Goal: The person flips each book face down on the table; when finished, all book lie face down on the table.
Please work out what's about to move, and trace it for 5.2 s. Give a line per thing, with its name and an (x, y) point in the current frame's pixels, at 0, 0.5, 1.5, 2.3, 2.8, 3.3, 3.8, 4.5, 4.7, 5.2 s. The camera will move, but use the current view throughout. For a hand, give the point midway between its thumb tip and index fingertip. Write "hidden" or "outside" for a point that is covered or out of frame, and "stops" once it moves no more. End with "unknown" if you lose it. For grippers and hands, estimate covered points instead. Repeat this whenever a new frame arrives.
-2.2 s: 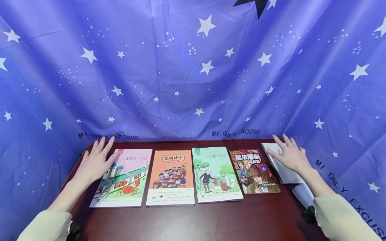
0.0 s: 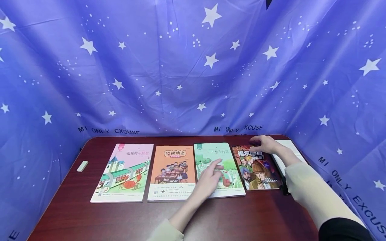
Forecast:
detective book with dark illustrated front and green back: (256, 167) (256, 167) (257, 169) (259, 175) (259, 175) (259, 175) (258, 175) (259, 174) (258, 176) (261, 179)
left hand: (225, 165) (243, 179) (250, 192) (249, 193) (248, 192) (248, 193) (248, 192) (250, 196) stops
right hand: (253, 145) (253, 149) (256, 155) (258, 159) stops

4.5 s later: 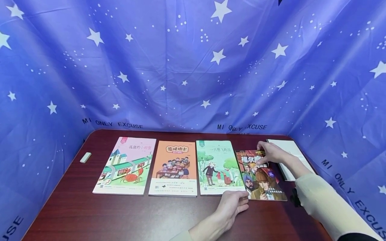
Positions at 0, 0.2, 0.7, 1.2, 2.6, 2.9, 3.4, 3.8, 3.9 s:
detective book with dark illustrated front and green back: (261, 174) (260, 176) (262, 179) (262, 181) (238, 161) (225, 159) (206, 154) (195, 151) (194, 151)
left hand: (252, 195) (252, 196) (251, 197) (254, 195) (217, 162) (201, 156) (178, 148) (165, 146) (163, 146)
right hand: (261, 159) (261, 160) (261, 161) (263, 163) (261, 145) (253, 145) (242, 151) (231, 153) (229, 153)

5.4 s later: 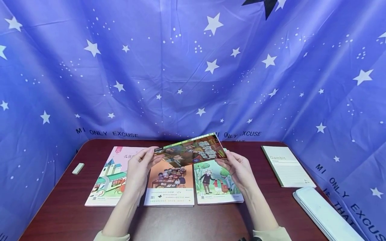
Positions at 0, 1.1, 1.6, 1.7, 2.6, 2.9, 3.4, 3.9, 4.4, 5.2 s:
detective book with dark illustrated front and green back: (191, 151) (193, 157) (194, 155) (194, 154) (197, 153) (196, 157) (207, 161) (218, 166) (234, 170) (257, 174)
left hand: (157, 149) (160, 152) (161, 151) (159, 150) (168, 154) (172, 157) (183, 159) (196, 163) (219, 179) (258, 199)
right hand: (227, 153) (226, 152) (230, 148) (230, 149) (226, 151) (223, 156) (232, 156) (240, 158) (248, 153) (259, 151)

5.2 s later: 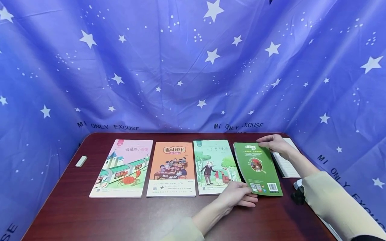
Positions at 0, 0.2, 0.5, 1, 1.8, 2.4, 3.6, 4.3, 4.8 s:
left hand: (258, 191) (258, 190) (256, 188) (256, 189) (243, 184) (217, 176) (195, 195) stops
right hand: (261, 143) (262, 144) (264, 144) (267, 145) (253, 140) (230, 137) (221, 148) (223, 153) (223, 154)

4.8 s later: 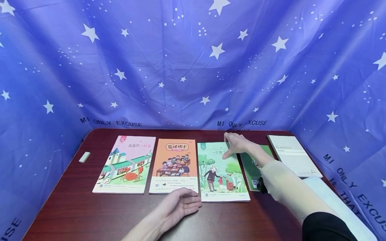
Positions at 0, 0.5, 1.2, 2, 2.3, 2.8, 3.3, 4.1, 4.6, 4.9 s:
pale green book with cat illustration: (222, 171) (222, 171) (219, 167) (202, 154) (198, 148) (195, 145) (195, 140) (196, 137) (195, 139) (196, 142)
left hand: (197, 194) (197, 196) (199, 188) (169, 154) (163, 143) (160, 136) stops
right hand: (226, 152) (226, 152) (227, 146) (232, 137) (233, 139) (234, 146) (234, 145) (235, 142) (235, 140) (239, 138)

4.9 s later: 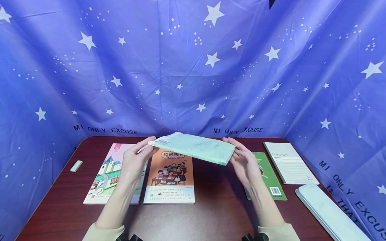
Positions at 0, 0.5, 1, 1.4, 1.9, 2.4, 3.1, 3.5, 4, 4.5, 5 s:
pale green book with cat illustration: (192, 148) (194, 151) (197, 149) (198, 152) (196, 157) (198, 159) (204, 168) (212, 170) (217, 171) stops
left hand: (154, 142) (155, 142) (159, 145) (163, 146) (168, 150) (166, 149) (178, 169) (193, 188) (202, 197) stops
right hand: (235, 144) (233, 144) (235, 143) (235, 143) (227, 154) (227, 151) (228, 146) (227, 145) (225, 145) (223, 148) (224, 149)

